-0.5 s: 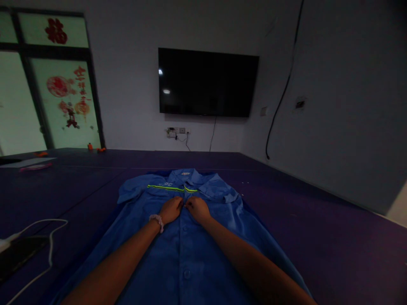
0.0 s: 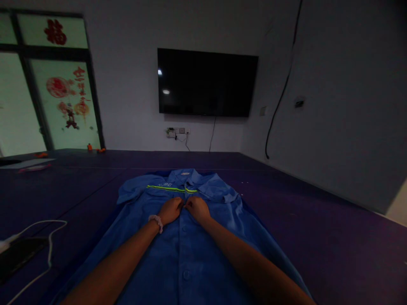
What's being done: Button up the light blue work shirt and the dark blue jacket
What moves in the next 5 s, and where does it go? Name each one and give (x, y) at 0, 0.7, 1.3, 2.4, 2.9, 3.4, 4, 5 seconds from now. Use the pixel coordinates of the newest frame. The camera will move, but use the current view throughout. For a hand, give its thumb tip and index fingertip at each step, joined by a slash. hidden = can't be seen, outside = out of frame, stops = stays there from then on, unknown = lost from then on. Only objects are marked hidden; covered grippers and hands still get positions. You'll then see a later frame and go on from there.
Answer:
light blue work shirt: (183, 225) (183, 225) (183, 226) (183, 225) (183, 225) (183, 226) (184, 232) (186, 238)
left hand: (181, 206)/(183, 210) (183, 208)/(185, 211) (183, 207)/(185, 211) (183, 206)/(181, 211) (184, 205)/(182, 209) (189, 213)/(182, 221) (184, 228)/(183, 232) (185, 225)/(183, 232)
right hand: (186, 207)/(186, 207) (186, 207)/(183, 203) (188, 206)/(185, 205) (186, 206)/(187, 204) (188, 205)/(187, 203) (190, 203)/(188, 202) (190, 227)/(188, 229) (188, 234)/(188, 232)

